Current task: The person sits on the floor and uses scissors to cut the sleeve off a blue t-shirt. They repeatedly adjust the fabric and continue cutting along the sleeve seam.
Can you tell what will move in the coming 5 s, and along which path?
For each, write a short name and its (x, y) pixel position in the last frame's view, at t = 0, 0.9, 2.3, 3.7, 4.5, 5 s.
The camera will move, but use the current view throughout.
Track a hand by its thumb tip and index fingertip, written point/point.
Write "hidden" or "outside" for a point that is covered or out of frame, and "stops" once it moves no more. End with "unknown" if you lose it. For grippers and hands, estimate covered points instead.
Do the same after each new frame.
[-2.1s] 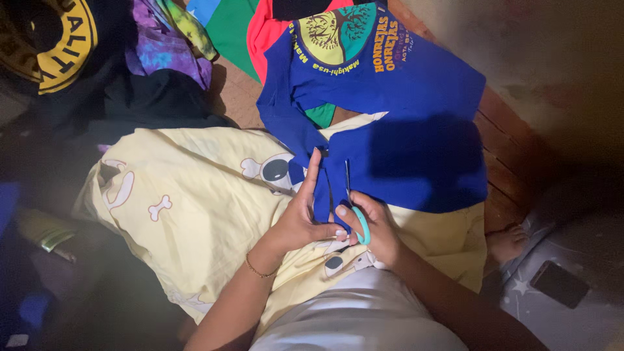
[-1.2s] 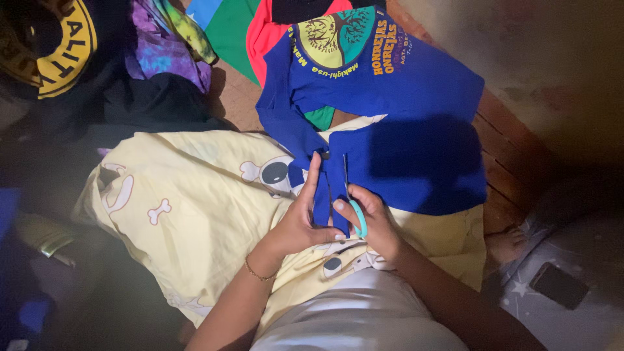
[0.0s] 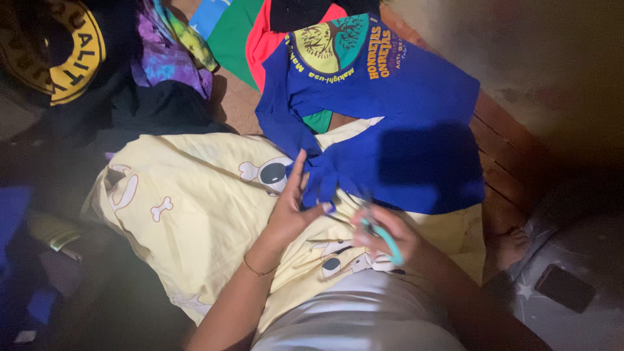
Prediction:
teal-handled scissors: (375, 229) (507, 173) (401, 245) (357, 244) (354, 245) (351, 243)
blue t-shirt with tree print: (383, 112) (399, 112) (399, 116) (395, 119) stops
left hand: (327, 207)/(305, 149) (369, 168)/(368, 168) (333, 190)/(316, 165) (331, 219)/(334, 162) (334, 222)/(327, 151) (331, 224)/(315, 145)
right hand: (362, 236)/(354, 217) (487, 174)/(493, 161) (406, 248)/(391, 240) (361, 248)/(341, 247) (351, 253)/(340, 246) (348, 253)/(338, 246)

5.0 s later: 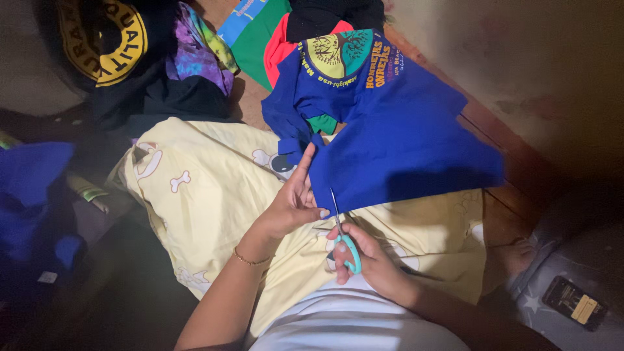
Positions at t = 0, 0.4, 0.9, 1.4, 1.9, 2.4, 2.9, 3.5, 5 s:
teal-handled scissors: (343, 236) (341, 228) (339, 225) (339, 220) (338, 218) (339, 219) (337, 211) (333, 207) (334, 198)
left hand: (323, 216)/(311, 144) (326, 216)/(305, 141) (326, 220)/(307, 144) (324, 221)/(304, 145) (323, 225)/(312, 150) (322, 219)/(313, 155) (324, 193)/(314, 158) (322, 197)/(312, 151) (321, 205)/(292, 144)
right hand: (340, 244)/(331, 239) (338, 233)/(329, 235) (338, 229)/(327, 230) (337, 224)/(327, 227) (333, 222)/(325, 224) (333, 225)/(328, 221) (332, 215)/(325, 215) (327, 212)/(322, 210) (321, 202)/(320, 205)

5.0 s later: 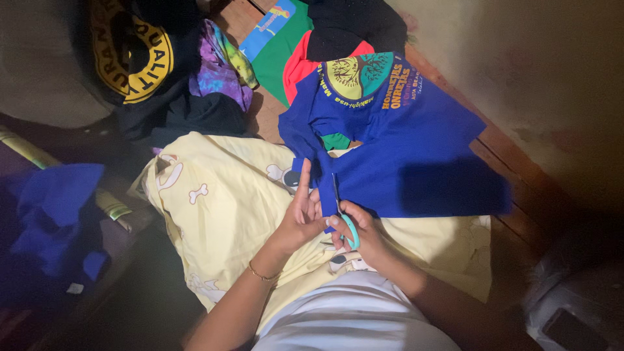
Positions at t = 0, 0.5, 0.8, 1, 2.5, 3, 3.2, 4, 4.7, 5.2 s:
teal-handled scissors: (343, 215) (342, 216) (340, 215) (339, 216) (503, 224) (403, 273) (400, 275) (375, 265) stops
blue t-shirt with tree print: (392, 137) (391, 136) (390, 134) (390, 135) (397, 138) (403, 146) (400, 148) stops
left hand: (330, 222)/(305, 160) (331, 225)/(307, 161) (328, 227)/(309, 162) (328, 228)/(309, 163) (338, 208)/(333, 198) (350, 215)/(338, 211) (363, 222)/(362, 197) (357, 238)/(356, 191) (360, 242)/(338, 173) (358, 245)/(328, 170)
right hand: (330, 218)/(329, 221) (328, 218)/(327, 221) (325, 219)/(325, 223) (326, 217)/(324, 220) (499, 233)/(496, 209) (417, 264)/(384, 274) (410, 268)/(381, 276) (369, 269)/(361, 267) (362, 269)/(363, 270) (359, 265)/(360, 266)

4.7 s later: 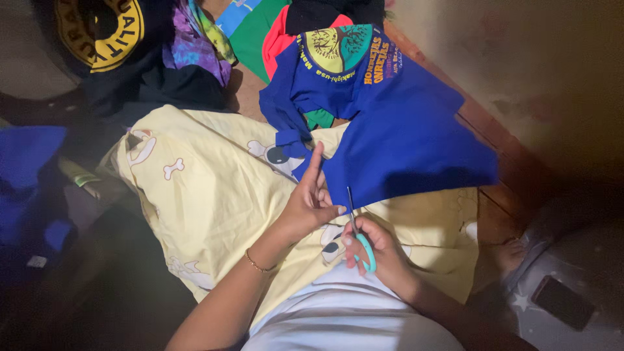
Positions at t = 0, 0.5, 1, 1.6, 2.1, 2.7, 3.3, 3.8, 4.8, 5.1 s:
teal-handled scissors: (358, 234) (356, 230) (354, 228) (352, 218) (350, 213) (346, 206) (342, 202) (345, 203) (342, 197) (340, 195)
left hand: (342, 211)/(319, 144) (340, 214)/(308, 140) (339, 214)/(310, 139) (339, 216)/(312, 142) (338, 220)/(311, 144) (334, 220)/(308, 146) (331, 224)/(307, 151) (329, 183)/(326, 171) (327, 182)/(320, 155) (327, 182)/(314, 150)
right hand: (345, 238)/(346, 240) (341, 234)/(343, 236) (340, 232)/(340, 233) (339, 221)/(335, 222) (336, 216)/(335, 220) (333, 209)/(328, 208) (329, 206)/(327, 209) (331, 205)/(332, 207) (327, 199)/(327, 201) (326, 198)/(327, 201)

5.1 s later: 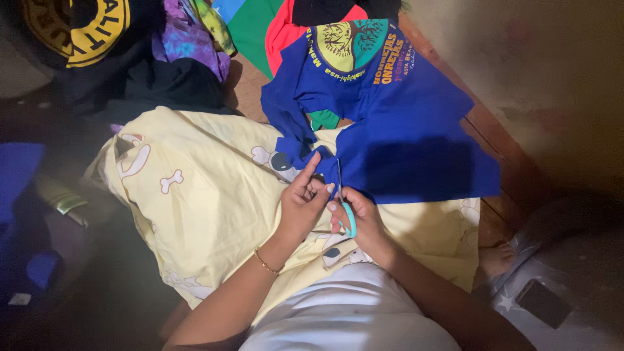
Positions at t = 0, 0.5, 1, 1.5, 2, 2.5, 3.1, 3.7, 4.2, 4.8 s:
teal-handled scissors: (345, 203) (343, 200) (352, 212) (432, 231) (379, 235) (365, 229) stops
left hand: (331, 189)/(319, 155) (331, 190)/(324, 159) (329, 186)/(331, 170) (346, 184)/(353, 175) (353, 185)/(351, 132) (351, 203)/(343, 140) (344, 202)/(352, 181) (349, 205)/(353, 159) (347, 207)/(345, 149) (348, 211)/(347, 150)
right hand: (330, 205)/(331, 208) (330, 202)/(329, 204) (340, 218)/(339, 216) (413, 245)/(412, 223) (385, 234)/(364, 234) (361, 230)/(348, 226) (359, 234)/(348, 230) (358, 238)/(347, 232) (352, 241)/(349, 235) (349, 233)/(350, 235)

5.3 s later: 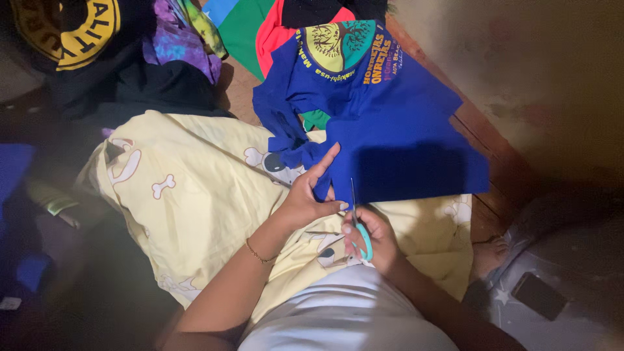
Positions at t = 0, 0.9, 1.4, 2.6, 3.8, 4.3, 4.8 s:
teal-handled scissors: (358, 223) (357, 219) (354, 211) (349, 197) (346, 190) (400, 219) (412, 238)
left hand: (343, 209)/(338, 145) (343, 210)/(328, 141) (342, 210)/(325, 141) (337, 214)/(322, 143) (338, 213)/(322, 142) (314, 180)/(312, 140) (349, 186)/(338, 181)
right hand: (345, 228)/(346, 228) (342, 222)/(340, 221) (338, 212)/(336, 215) (335, 198)/(330, 198) (330, 189)/(326, 195) (387, 227)/(376, 211) (409, 249)/(398, 227)

